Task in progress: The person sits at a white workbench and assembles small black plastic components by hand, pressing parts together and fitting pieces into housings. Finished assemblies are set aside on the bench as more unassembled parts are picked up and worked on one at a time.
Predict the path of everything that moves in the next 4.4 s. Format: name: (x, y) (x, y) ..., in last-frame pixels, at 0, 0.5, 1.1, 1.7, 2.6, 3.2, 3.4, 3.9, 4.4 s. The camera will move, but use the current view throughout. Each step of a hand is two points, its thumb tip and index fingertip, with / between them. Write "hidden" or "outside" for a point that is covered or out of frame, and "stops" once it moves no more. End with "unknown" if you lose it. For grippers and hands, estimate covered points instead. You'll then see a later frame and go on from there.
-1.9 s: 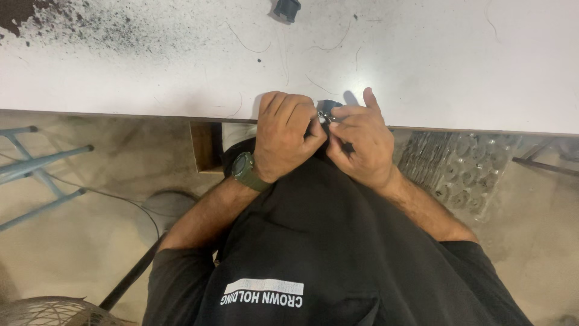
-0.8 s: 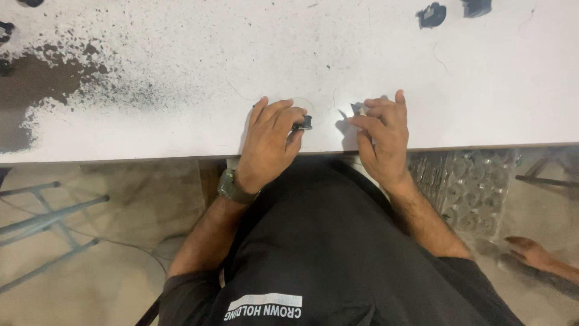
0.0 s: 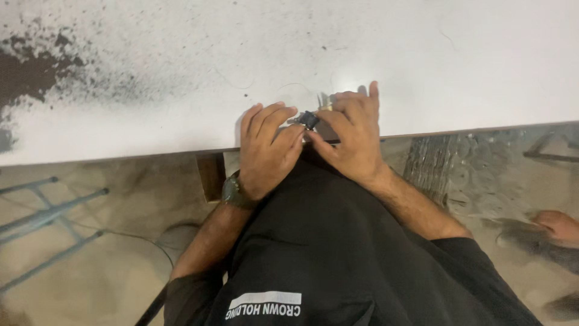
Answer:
small blade with taped handle: (327, 105) (318, 136) (317, 141) (317, 126) (316, 104) (318, 110) (318, 111) (318, 113) (319, 107)
left hand: (299, 136)/(300, 128) (294, 133)/(293, 128) (292, 129)/(291, 129) (289, 131)/(289, 127) (285, 131)/(284, 129) (292, 140)/(291, 135) (295, 136)/(295, 128) (295, 141)/(295, 136) (290, 130)/(282, 130)
right hand: (313, 135)/(320, 116) (315, 138)/(318, 131) (313, 138)/(313, 134) (311, 139)/(306, 137) (310, 135)/(310, 117) (307, 138)/(314, 122) (307, 139)/(312, 122) (307, 141)/(312, 124) (309, 138)/(311, 119)

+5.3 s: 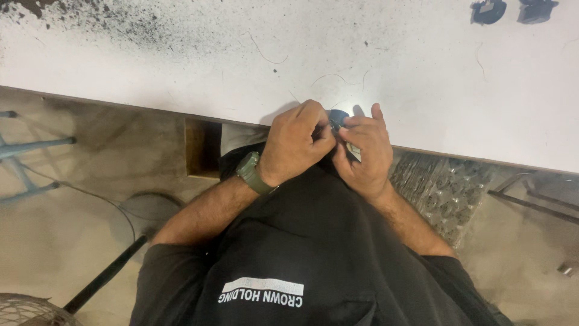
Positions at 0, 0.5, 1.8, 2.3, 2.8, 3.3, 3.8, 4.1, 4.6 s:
small blade with taped handle: (349, 147) (479, 91) (350, 78) (390, 83) (391, 87) (356, 85) (363, 91) (347, 93) (350, 97)
black plastic coil bobbin: (337, 120) (487, 34) (553, 52) stops
black plastic coil bobbin: hidden hidden hidden hidden (298, 42) (320, 84) (317, 91) (327, 112) (330, 116)
black plastic coil bobbin: hidden hidden hidden (341, 42) (356, 62) stops
black plastic coil bobbin: hidden hidden hidden hidden (293, 14) (328, 60) stops
left hand: (325, 128)/(320, 123) (280, 121)/(281, 114) outside (344, 40)/outside (304, 64)/(294, 28) (324, 99)/(322, 60) (325, 98)/(310, 90) (322, 127)/(317, 119) (330, 128)/(327, 101)
right hand: (340, 137)/(343, 133) (470, 103)/(490, 92) (352, 83)/(357, 76) (387, 92)/(397, 87) (386, 99)/(396, 91) (349, 105)/(349, 98) (354, 107)/(353, 103) (332, 117)/(340, 104) (336, 129)/(343, 106)

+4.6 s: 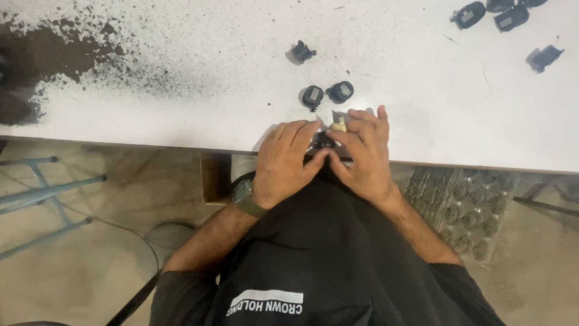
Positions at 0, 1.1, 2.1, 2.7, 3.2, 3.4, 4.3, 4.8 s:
small blade with taped handle: (338, 122) (349, 152) (337, 165) (343, 144) (348, 125) (338, 124) (335, 130) (338, 166)
left hand: (322, 152)/(316, 128) (323, 152)/(313, 144) (317, 150)/(316, 145) (312, 151)/(311, 147) (308, 146)/(310, 126) (306, 142)/(307, 135) (306, 146)/(304, 140) (318, 153)/(313, 149)
right hand: (330, 152)/(332, 131) (341, 154)/(347, 145) (329, 160)/(334, 155) (328, 159)/(329, 159) (333, 153)/(335, 138) (324, 152)/(329, 133) (324, 157)/(329, 138) (333, 162)/(337, 156)

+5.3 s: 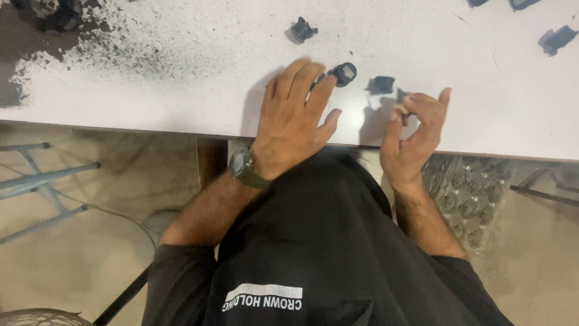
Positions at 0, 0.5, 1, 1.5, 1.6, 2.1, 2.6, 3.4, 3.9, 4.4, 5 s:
small blade with taped handle: (402, 108) (357, 104) (357, 109) (359, 108) (362, 106) (349, 147) (350, 150) (353, 122) (355, 103) (348, 110) (345, 115)
black plastic coil bobbin: (383, 85) (465, 18) stops
black plastic coil bobbin: (343, 74) (342, 119) (341, 118) (340, 118) (336, 118) (336, 119) (335, 120) (331, 120) (332, 118) (333, 122) (330, 129)
black plastic coil bobbin: (316, 81) (304, 89) (293, 95) stops
left hand: (333, 114)/(330, 87) (341, 124)/(341, 97) (325, 134)/(331, 122) (328, 130)/(329, 122) (324, 133)/(324, 127) (324, 133)/(321, 130) (327, 130)/(325, 130) (319, 131)/(320, 126) (311, 129)/(328, 99) (317, 130)/(318, 118) (316, 130)/(315, 124)
right hand: (390, 113)/(397, 104) (342, 135)/(350, 111) (338, 133)/(350, 118) (339, 132)/(350, 115) (340, 134)/(351, 115) (341, 141)/(346, 134) (339, 141)/(343, 135) (340, 139)/(338, 139) (344, 134)/(345, 115) (333, 136)/(340, 118) (329, 143)/(337, 123)

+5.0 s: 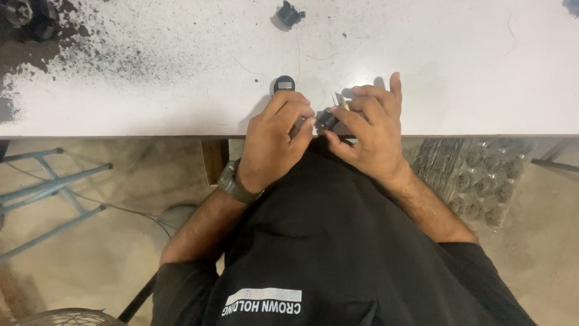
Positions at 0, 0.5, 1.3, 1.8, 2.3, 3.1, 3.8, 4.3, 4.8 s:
small blade with taped handle: (343, 102) (343, 100) (345, 143) (360, 125) (341, 93) (342, 99) (336, 136) stops
black plastic coil bobbin: (327, 120) (321, 119) (319, 124) (332, 107) (390, 65) stops
black plastic coil bobbin: (284, 86) (284, 86) (284, 86) (284, 86) (300, 100) (322, 111) stops
left hand: (311, 122)/(309, 116) (311, 126)/(305, 120) (319, 132)/(314, 128) (316, 120)/(309, 111) (312, 106)/(306, 83) (317, 126)/(311, 103) (310, 128)/(308, 121) (311, 131)/(311, 128) (309, 127)/(308, 123)
right hand: (328, 133)/(334, 112) (331, 132)/(335, 110) (338, 136)/(341, 131) (355, 116)/(358, 109) (330, 130)/(332, 106) (324, 125)/(337, 110) (331, 136)/(337, 127) (327, 134)/(332, 129) (329, 134)/(332, 130)

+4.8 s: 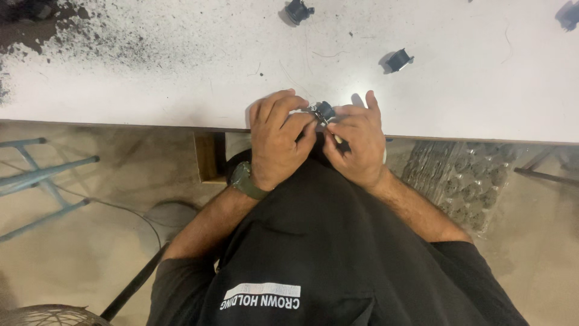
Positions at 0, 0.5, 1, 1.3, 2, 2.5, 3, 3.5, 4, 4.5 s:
small blade with taped handle: (337, 138) (340, 115) (343, 91) (340, 99) (340, 102) (348, 100) (348, 143) (413, 84) (382, 88) (346, 95)
black plastic coil bobbin: (324, 112) (321, 112) (323, 109) (323, 116) (329, 118) (326, 115) (332, 118) (380, 53) (385, 30) (385, 30)
black plastic coil bobbin: (299, 11) (299, 11) (299, 11) (299, 11) (299, 11) (299, 11) (299, 11) (299, 11) (308, 53) (328, 115)
left hand: (310, 124)/(310, 119) (309, 125)/(309, 118) (303, 116)/(323, 85) (308, 111)/(305, 104) (321, 122)/(319, 112) (312, 122)/(304, 118) (323, 129)/(315, 124) (289, 46)/(267, 41) (302, 68)/(318, 40) (316, 121)/(333, 97)
right hand: (329, 131)/(334, 128) (330, 129)/(330, 130) (330, 125)/(334, 104) (327, 129)/(331, 109) (327, 129)/(334, 111) (334, 127)/(339, 114) (336, 132)/(338, 129) (398, 93)/(409, 86) (379, 105)/(376, 97) (332, 127)/(339, 107)

